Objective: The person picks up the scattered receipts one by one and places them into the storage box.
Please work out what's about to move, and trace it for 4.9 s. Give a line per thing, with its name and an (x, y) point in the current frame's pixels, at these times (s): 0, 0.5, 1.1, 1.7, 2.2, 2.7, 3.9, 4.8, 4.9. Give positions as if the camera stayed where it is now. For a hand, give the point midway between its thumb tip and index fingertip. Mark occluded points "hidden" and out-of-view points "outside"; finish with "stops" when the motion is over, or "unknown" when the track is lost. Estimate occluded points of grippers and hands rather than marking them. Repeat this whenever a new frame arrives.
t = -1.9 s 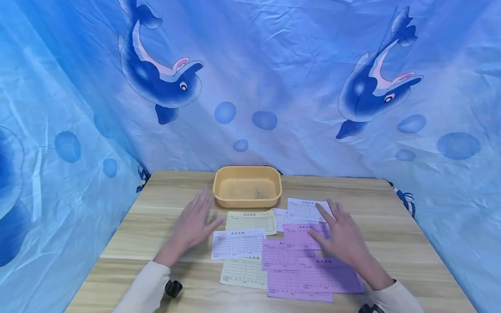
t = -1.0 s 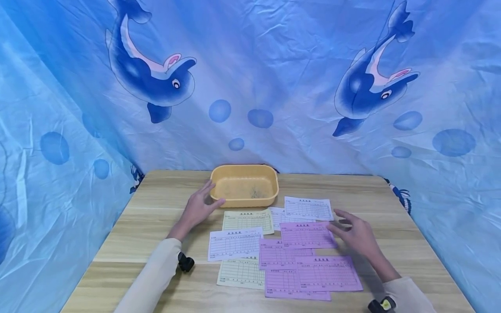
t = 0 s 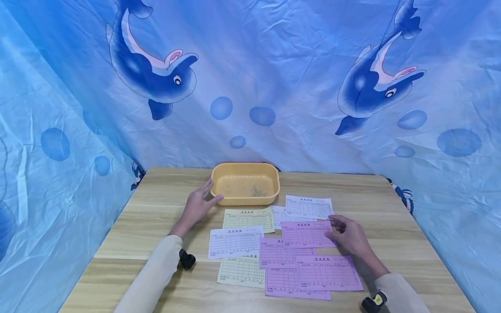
pink receipt: (308, 234) (310, 232) (312, 233) (312, 223) (308, 208) (300, 192) (258, 170) (240, 179) (240, 179)
right hand: (326, 227) (327, 231) (329, 230) (332, 219) (328, 203) (320, 189) (275, 167) (252, 173) (252, 174)

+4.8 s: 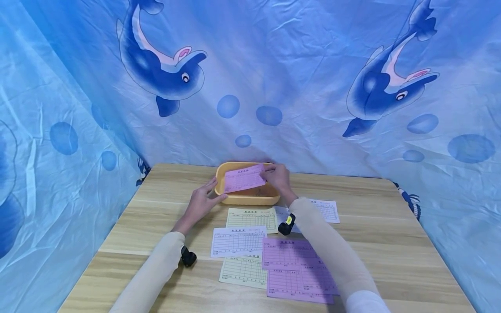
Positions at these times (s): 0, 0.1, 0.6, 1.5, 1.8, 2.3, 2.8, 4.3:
pink receipt: (245, 178) (244, 179) (240, 188) stops
right hand: (257, 173) (256, 174) (254, 177) (284, 163) (306, 169) (327, 187) (332, 201) (334, 200)

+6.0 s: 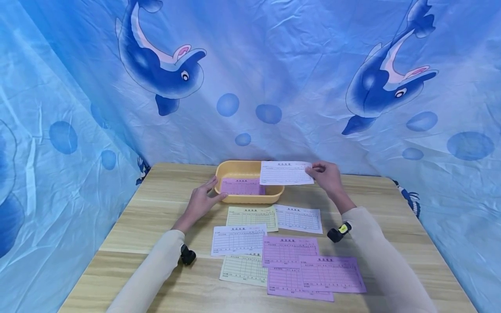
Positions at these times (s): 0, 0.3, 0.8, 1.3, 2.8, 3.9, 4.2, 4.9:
white receipt: (287, 173) (271, 174) (253, 174) (244, 178) (242, 185) stops
right hand: (304, 169) (288, 168) (268, 168) (257, 171) (283, 172) (341, 232) (347, 246) (349, 263)

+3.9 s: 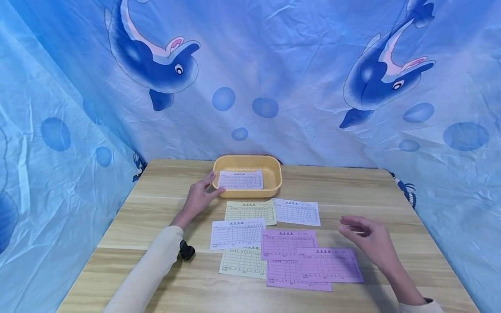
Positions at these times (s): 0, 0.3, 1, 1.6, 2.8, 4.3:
pink receipt: (330, 265) (330, 265) (330, 266) (330, 265) (328, 247) (282, 177)
right hand: (338, 225) (345, 239) (347, 254) (348, 256) (348, 247) (302, 174)

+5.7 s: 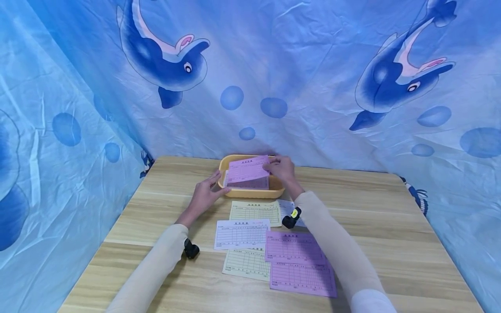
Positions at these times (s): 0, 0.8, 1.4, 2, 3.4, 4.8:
pink receipt: (248, 170) (248, 181) stops
white receipt: (287, 209) (287, 209) (287, 209) (287, 209) (303, 216) (313, 208)
right hand: (261, 165) (258, 167) (277, 158) (309, 177) (317, 210) (331, 202)

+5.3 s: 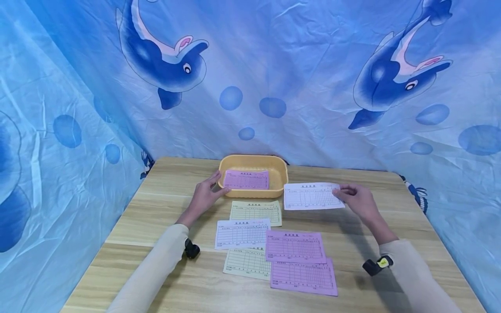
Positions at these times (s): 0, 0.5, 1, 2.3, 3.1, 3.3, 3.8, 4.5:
white receipt: (313, 197) (303, 178) (286, 166) (246, 173) (246, 180) stops
right hand: (333, 191) (323, 172) (305, 162) (259, 167) (275, 160) (284, 162) (307, 186) (316, 229)

